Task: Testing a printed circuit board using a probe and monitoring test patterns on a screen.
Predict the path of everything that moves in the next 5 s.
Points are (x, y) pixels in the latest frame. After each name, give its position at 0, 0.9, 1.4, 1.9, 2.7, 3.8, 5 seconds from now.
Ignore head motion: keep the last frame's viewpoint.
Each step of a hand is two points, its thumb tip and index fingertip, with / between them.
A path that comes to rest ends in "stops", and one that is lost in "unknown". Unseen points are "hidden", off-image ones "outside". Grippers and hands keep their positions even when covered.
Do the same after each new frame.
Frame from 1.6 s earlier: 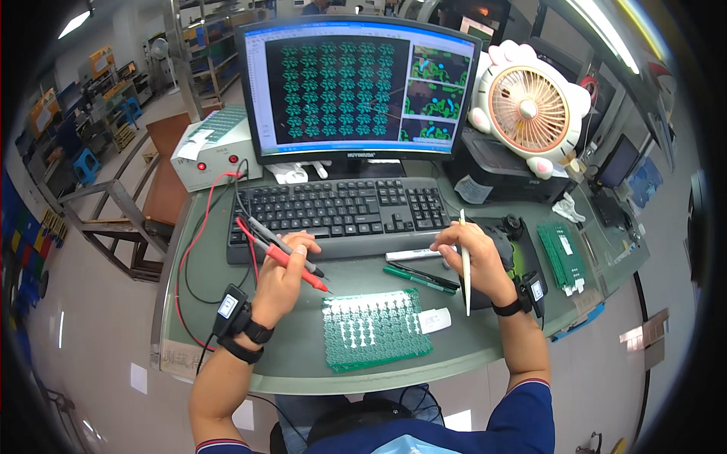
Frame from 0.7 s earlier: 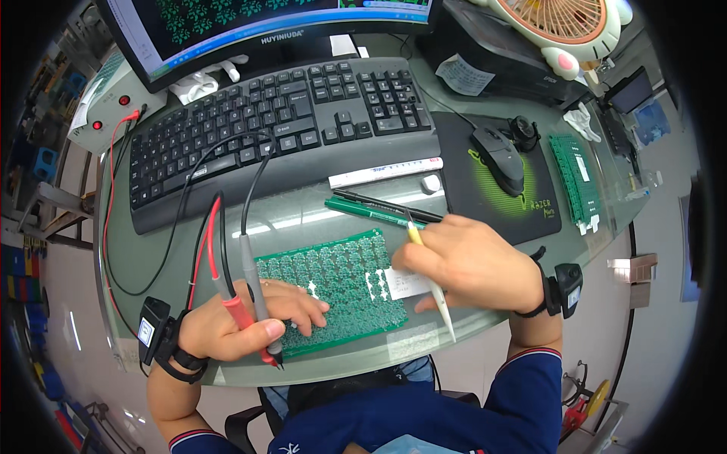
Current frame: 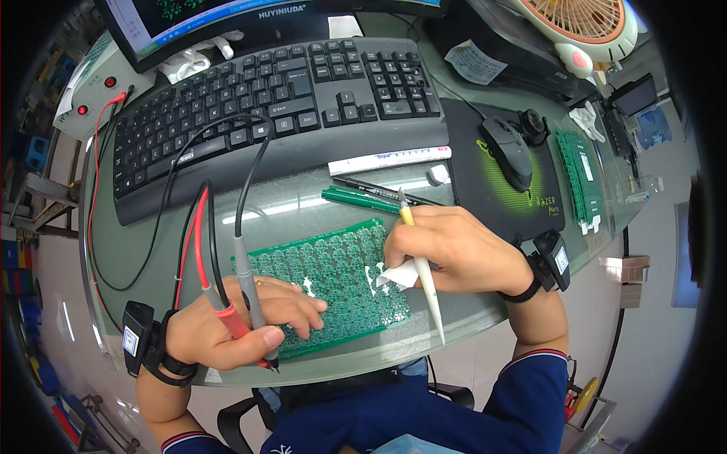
green circuit board panel with label: (326, 286) (326, 286) (327, 288) (339, 204) (309, 272) (315, 293) (315, 293)
red test probe: (235, 326) (235, 328) (188, 299) (153, 255) (213, 245) (185, 291) (209, 299)
gray test probe: (251, 299) (251, 303) (180, 261) (129, 219) (217, 206) (342, 295) (344, 297)
white craft knife with yellow collar: (423, 269) (432, 274) (470, 277) (549, 210) (538, 188) (368, 316) (363, 322)
left hand: (283, 335)/(302, 335) (284, 339)/(301, 336) (217, 284)/(261, 290) (143, 230)/(204, 204) (235, 230)/(267, 259) (225, 296)/(223, 273) (253, 306)/(239, 283)
right hand: (403, 267)/(407, 259) (412, 279)/(413, 275) (433, 296)/(445, 272) (506, 200)/(507, 172) (493, 152)/(477, 136) (307, 313)/(328, 300) (305, 318)/(324, 306)

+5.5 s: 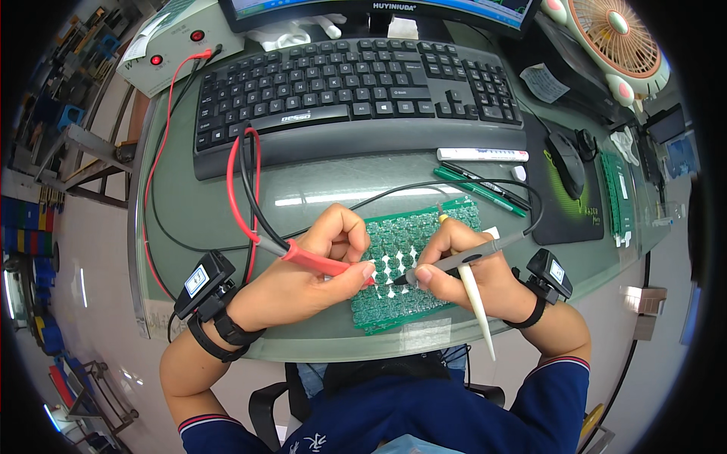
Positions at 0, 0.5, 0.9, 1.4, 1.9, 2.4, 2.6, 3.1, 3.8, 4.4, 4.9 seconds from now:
green circuit board panel with label: (411, 263) (411, 263) (411, 263) (411, 263) (411, 263) (411, 263) (411, 263) (411, 263) (411, 263) (422, 249) (442, 206)
red test probe: (318, 263) (321, 264) (324, 267) (269, 241) (256, 287) (248, 253) (294, 242) (297, 246) (299, 247) (227, 212) (309, 260)
gray test probe: (457, 261) (456, 260) (452, 257) (235, 206) (250, 256) (254, 229) (309, 230) (312, 234) (314, 233) (237, 199) (304, 233)
white craft knife with yellow collar: (469, 284) (468, 283) (467, 284) (505, 223) (517, 277) (527, 276) (451, 315) (448, 310) (466, 308) (504, 297) (548, 277)
black marker pen: (485, 184) (485, 184) (485, 184) (466, 171) (485, 209) (498, 222) (445, 275) (446, 278) (463, 271) (487, 271) (533, 223)
black marker cap: hidden hidden hidden hidden (411, 230) (324, 214) (350, 217) (352, 222) (353, 218) hidden hidden
left hand: (373, 270)/(358, 248) (373, 270)/(357, 251) (374, 276)/(363, 249) (301, 215)/(311, 244) (283, 274)/(357, 285) (283, 248)/(302, 309) (333, 242)/(342, 288) (337, 249)/(344, 290) (337, 247)/(345, 287) (233, 171)/(285, 214) (327, 218)/(395, 247)
right hand: (416, 278)/(432, 270) (414, 277)/(430, 270) (413, 276)/(428, 268) (494, 210)/(500, 187) (447, 252)/(459, 223) (472, 232)/(476, 227) (404, 292)/(414, 281) (400, 294)/(412, 283) (418, 283)/(424, 275) (476, 288)/(472, 260) (523, 218)/(500, 197)

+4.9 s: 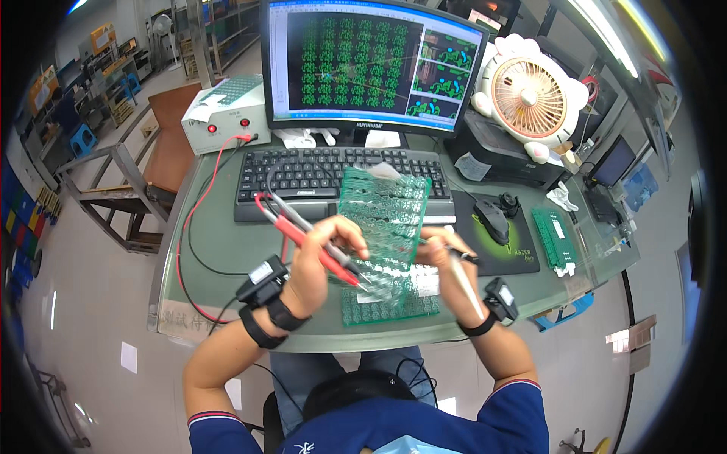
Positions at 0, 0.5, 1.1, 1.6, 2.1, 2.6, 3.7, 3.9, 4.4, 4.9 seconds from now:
green circuit board panel with label: (383, 233) (370, 287) (371, 284) (371, 284) (374, 278) stops
red test probe: (315, 250) (338, 262) (342, 266) (342, 266) (328, 271) (331, 280) (345, 293) stops
gray test probe: (315, 235) (349, 256) (353, 258) (353, 259) (341, 265) (345, 272) (357, 289) stops
white craft knife with yellow collar: (462, 276) (451, 302) (439, 307) (439, 304) (466, 275) (443, 281) (441, 306) (443, 307) (444, 309) (454, 304)
black marker pen: (450, 250) (442, 289) (437, 299) (439, 299) (452, 264) (417, 258) (446, 239) stops
black marker cap: hidden (361, 252) (362, 258) (363, 258) (358, 267) (365, 276) (455, 228) stops
left hand: (327, 225)/(358, 249) (362, 266)/(349, 286) (363, 271)/(346, 287) (365, 271)/(346, 287) (353, 281)/(339, 298) (354, 292)/(340, 313) (368, 302)/(350, 321) (367, 299)/(352, 320) (370, 294)/(358, 317) (368, 296)/(360, 318)
right hand: (432, 238)/(422, 233) (414, 292)/(423, 286) (406, 297)/(417, 292) (407, 297)/(419, 291) (433, 257)/(437, 255) (400, 261)/(402, 253) (416, 308)/(412, 296) (415, 310)/(416, 298) (413, 309)/(420, 299) (417, 307)/(423, 297)

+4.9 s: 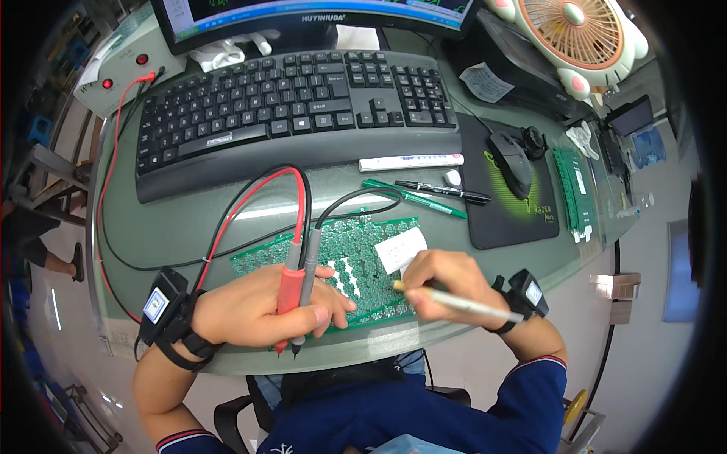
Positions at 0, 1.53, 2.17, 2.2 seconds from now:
green circuit board panel with label: (335, 274) (322, 268) stops
red test probe: (289, 299) (221, 208) (240, 207) (242, 208)
gray test probe: (307, 286) (228, 190) (247, 192) (249, 193)
white craft knife with yellow collar: (457, 302) (429, 248) stops
left hand: (325, 314)/(319, 331) (240, 178)/(280, 211) (263, 183)/(300, 219) (264, 186)/(302, 221)
right hand: (403, 302)/(412, 288) (412, 256)/(413, 226) (425, 236)/(422, 225) (424, 235)/(422, 225)

